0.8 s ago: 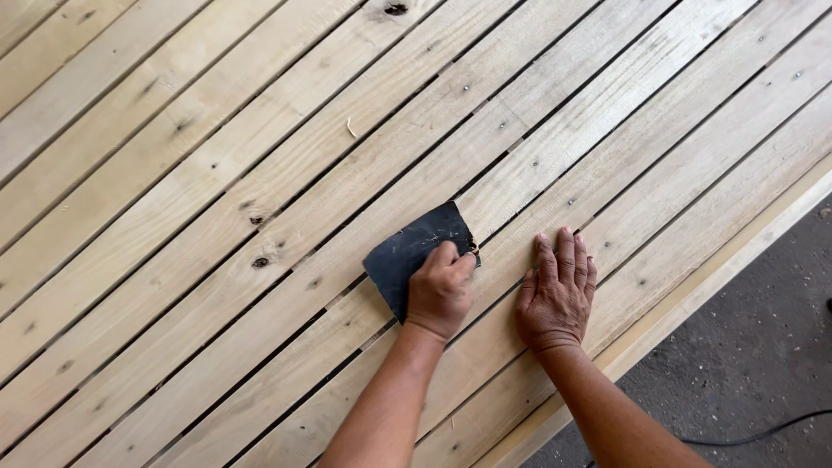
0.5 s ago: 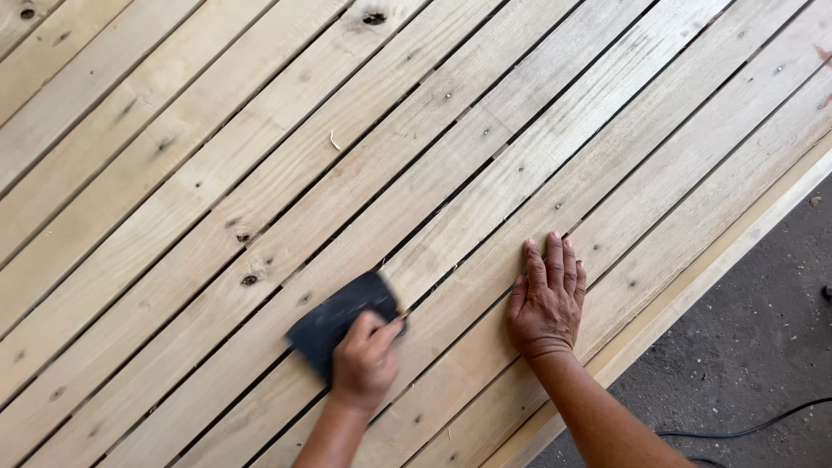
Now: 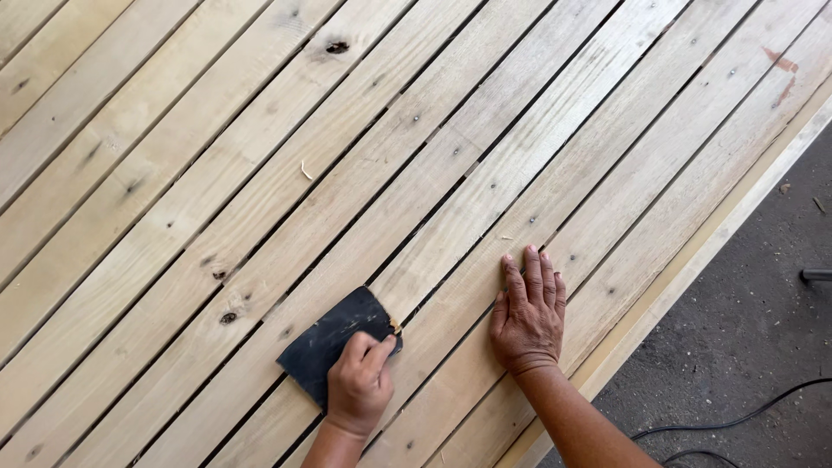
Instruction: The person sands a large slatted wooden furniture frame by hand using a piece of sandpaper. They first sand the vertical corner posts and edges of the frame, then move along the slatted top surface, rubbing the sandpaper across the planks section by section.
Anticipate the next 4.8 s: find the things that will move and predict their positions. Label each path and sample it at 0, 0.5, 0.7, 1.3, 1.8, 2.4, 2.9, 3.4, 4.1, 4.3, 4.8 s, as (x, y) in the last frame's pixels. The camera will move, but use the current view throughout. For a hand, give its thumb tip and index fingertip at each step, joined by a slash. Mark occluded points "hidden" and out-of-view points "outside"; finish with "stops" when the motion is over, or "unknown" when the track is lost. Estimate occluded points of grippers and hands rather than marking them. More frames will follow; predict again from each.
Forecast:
black sandpaper sheet: (335, 346) (350, 327) (413, 256) (447, 214) (464, 189) (465, 183) (505, 144) (610, 38) (624, 11) (595, 37) outside
left hand: (388, 347)/(402, 328) (395, 331)/(411, 315) (453, 271)/(463, 257) (478, 227)/(493, 215) (500, 201)/(515, 187) (502, 196)/(515, 180) (541, 159)/(556, 143) (651, 47)/(658, 40) (655, 28)/(668, 16) (625, 58)/(644, 38) (664, 14)/outside
right hand: (503, 293)/(509, 253) (499, 294)/(507, 254) (496, 296)/(504, 256) (517, 264)/(533, 222) (627, 143)/(647, 105) (617, 153)/(638, 114) (662, 106)/(687, 70) (713, 59)/(750, 31) (689, 76)/(728, 46) (684, 79)/(723, 47) (686, 76)/(719, 43)

